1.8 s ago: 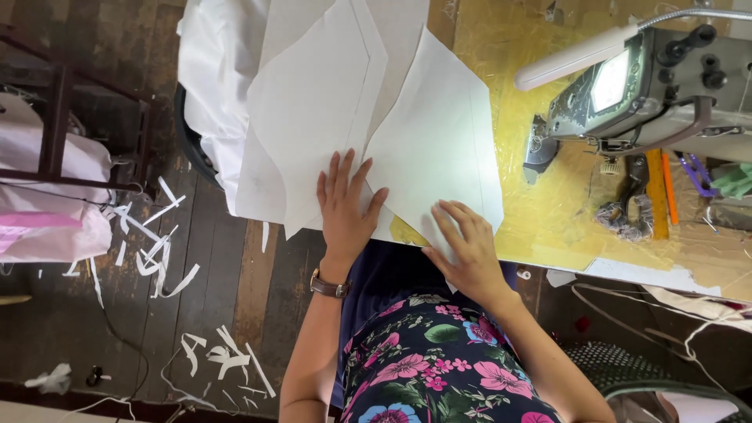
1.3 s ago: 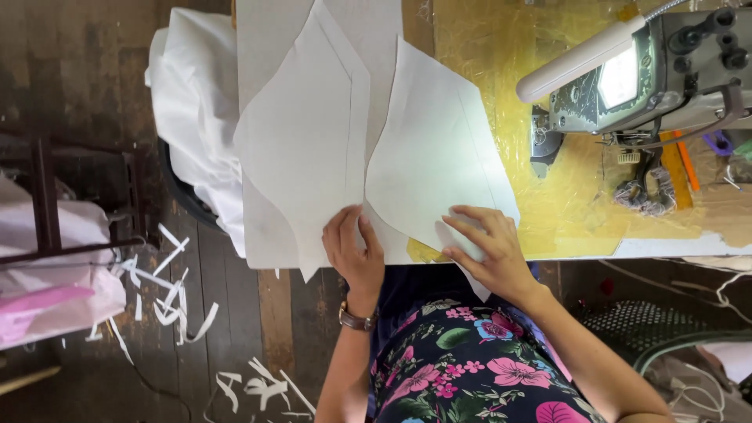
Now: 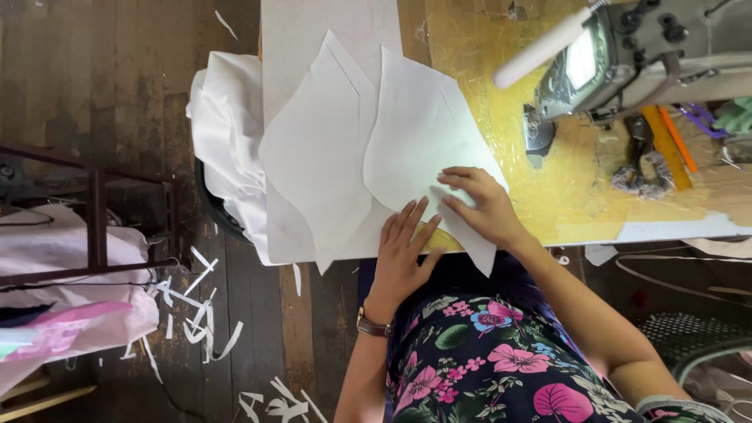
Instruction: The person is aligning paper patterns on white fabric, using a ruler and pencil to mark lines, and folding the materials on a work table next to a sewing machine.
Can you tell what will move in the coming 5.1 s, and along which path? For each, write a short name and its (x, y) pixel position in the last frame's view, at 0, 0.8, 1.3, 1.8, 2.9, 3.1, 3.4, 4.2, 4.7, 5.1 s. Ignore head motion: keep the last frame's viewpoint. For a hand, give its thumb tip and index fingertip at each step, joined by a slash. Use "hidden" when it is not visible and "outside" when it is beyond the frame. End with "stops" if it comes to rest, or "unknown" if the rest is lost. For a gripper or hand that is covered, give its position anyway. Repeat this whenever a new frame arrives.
white fabric piece with pencil lines: (425, 147) (443, 145) (438, 139) (445, 192) (468, 170) (467, 165) (468, 165) (469, 161) (471, 163) (472, 168)
left hand: (444, 244)/(441, 214) (425, 136)/(412, 147) (416, 129)/(403, 126) (433, 182)/(429, 175) (455, 150)/(452, 150) (455, 148)/(452, 151) (453, 142)/(449, 138) (455, 136)/(449, 134) (455, 139)/(451, 137) (455, 145)/(451, 139)
right hand: (443, 198)/(437, 179) (519, 204)/(512, 195) (524, 204)/(515, 199) (529, 203)/(520, 198) (511, 184)/(509, 166) (511, 183)/(495, 178) (509, 182)/(496, 171) (513, 178)/(499, 168) stops

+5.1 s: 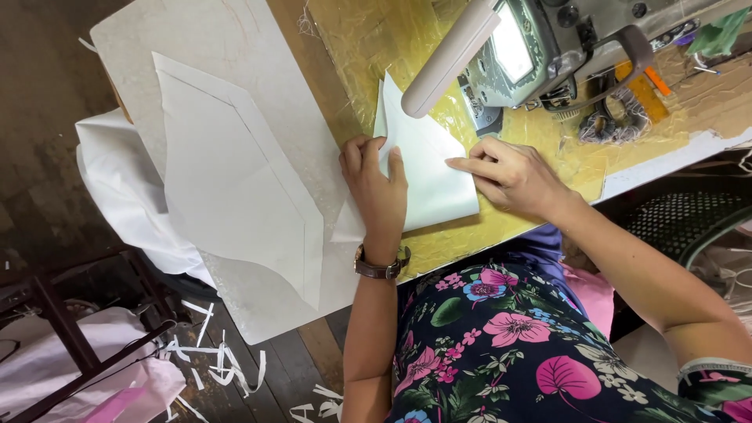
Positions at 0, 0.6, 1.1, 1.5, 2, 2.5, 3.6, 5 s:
white fabric piece with pencil lines: (421, 170) (422, 168) (421, 184) (390, 179) (317, 111) (328, 101) (327, 109) (350, 132)
white fabric piece with pencil lines: (235, 182) (235, 182) (235, 182) (235, 182) (225, 185) (215, 165) stops
left hand: (393, 149)/(387, 144) (391, 152)/(381, 138) (395, 162)/(382, 141) (305, 189)/(294, 174) (269, 217)/(235, 200) (330, 99)/(315, 66) (323, 106)/(311, 82) (339, 120)/(318, 106)
right hand: (473, 169)/(454, 163) (470, 182)/(453, 172) (470, 201)/(461, 200) (448, 200)/(419, 195) (373, 151)/(346, 135) (372, 156)/(349, 137) (379, 154)/(374, 145) (662, 67)/(669, 95)

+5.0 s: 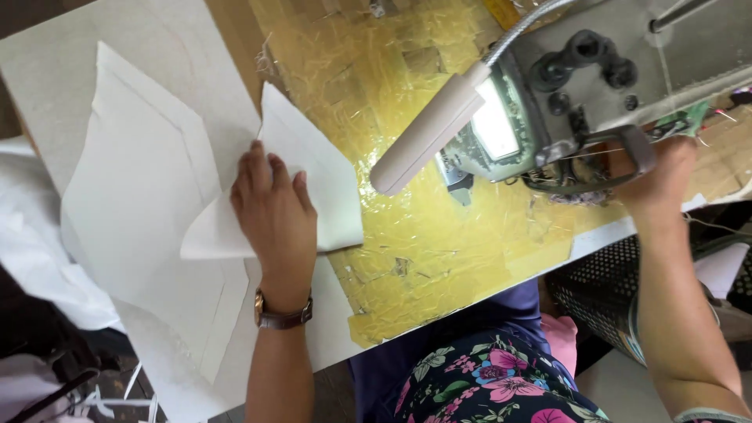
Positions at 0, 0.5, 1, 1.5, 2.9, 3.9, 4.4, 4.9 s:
white fabric piece with pencil lines: (308, 188) (300, 191) (295, 186) (288, 183) (284, 188) (272, 194) (293, 180) (307, 221)
orange pencil: hidden (598, 174) (352, 213) (349, 187) (325, 212) (323, 222) (360, 244) (639, 147)
left hand: (296, 175)/(272, 159) (346, 211)/(288, 156) (348, 211)/(289, 153) (346, 211)/(286, 153) (290, 174)/(275, 157) (112, 185)/(99, 178) (308, 177)/(292, 151) (317, 211)/(306, 194)
right hand: (616, 137)/(623, 164) (621, 196)/(607, 196) (358, 196)/(364, 210) (357, 180)/(346, 180) (328, 206)/(318, 207) (333, 209)/(322, 207) (363, 231)/(349, 223) (648, 132)/(642, 138)

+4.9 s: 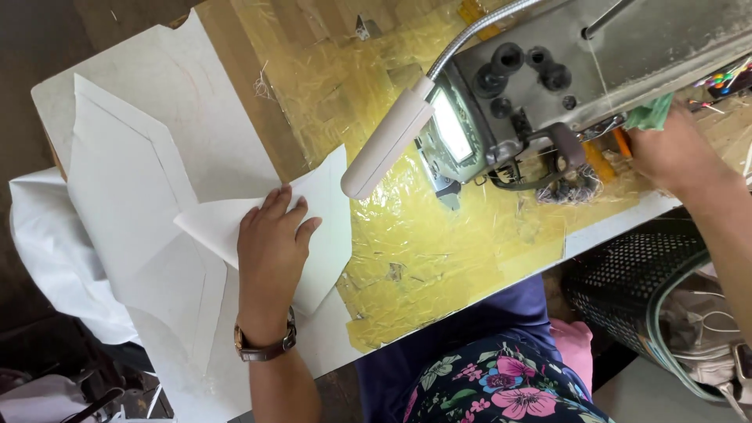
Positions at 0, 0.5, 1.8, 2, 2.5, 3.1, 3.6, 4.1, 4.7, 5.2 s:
white fabric piece with pencil lines: (303, 229) (304, 240) (297, 240) (298, 245) (306, 239) (307, 233) (311, 224) (314, 232) (316, 225) (312, 225)
orange pencil: (622, 142) (595, 138) stops
left hand: (312, 220)/(302, 205) (315, 222)/(291, 194) (307, 224)/(286, 197) (306, 209)/(291, 202) (296, 199)/(288, 201) (283, 219)/(285, 227) (297, 192)/(298, 204) (298, 203)/(287, 210) (293, 195)/(291, 208) (291, 199)/(286, 210)
right hand: (633, 127)/(629, 134) (419, 267)/(400, 247) (345, 207)/(331, 207) (340, 214)/(333, 208) (336, 217)/(330, 199) (336, 214)/(328, 198) (335, 214)/(327, 198) (336, 213)/(326, 198) (331, 213)/(316, 195) (328, 211)/(316, 196)

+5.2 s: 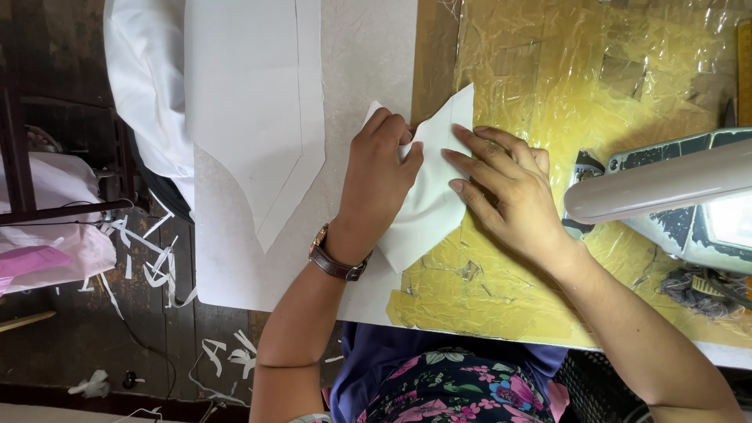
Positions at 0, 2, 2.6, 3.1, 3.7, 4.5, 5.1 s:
white fabric piece with pencil lines: (423, 182) (423, 180) (426, 177) (417, 178) (408, 187) (402, 174) (404, 173)
left hand: (414, 142)/(404, 151) (413, 146)/(407, 150) (420, 144)/(406, 147) (418, 136)/(401, 138) (412, 144)/(399, 147) (399, 132)/(387, 138) (400, 130)/(386, 136)

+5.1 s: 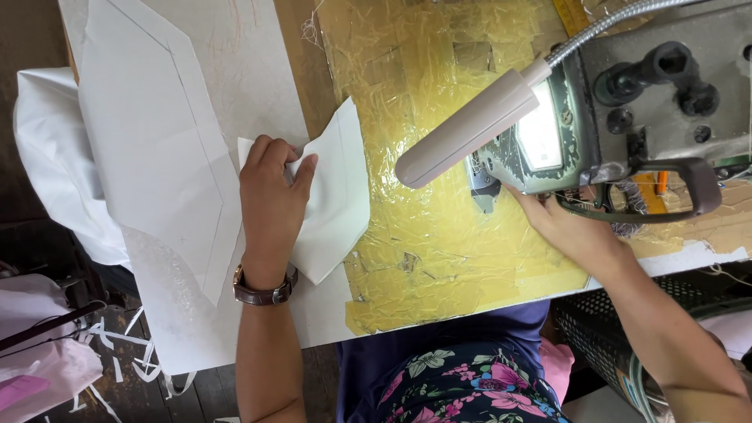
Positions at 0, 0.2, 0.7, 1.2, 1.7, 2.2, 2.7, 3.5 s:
left hand: (309, 157)/(298, 166) (309, 157)/(297, 168) (306, 155)/(291, 169) (310, 150)/(296, 159) (309, 148)/(298, 153) (313, 150)/(297, 156) (339, 157)/(328, 159) (348, 155)/(339, 158)
right hand: (494, 202)/(502, 196) (487, 175)/(490, 166) (546, 191)/(558, 184) (390, 238)/(364, 230) (382, 229)/(352, 224) (386, 234)/(351, 232) (372, 212)/(363, 187) (366, 217)/(356, 191)

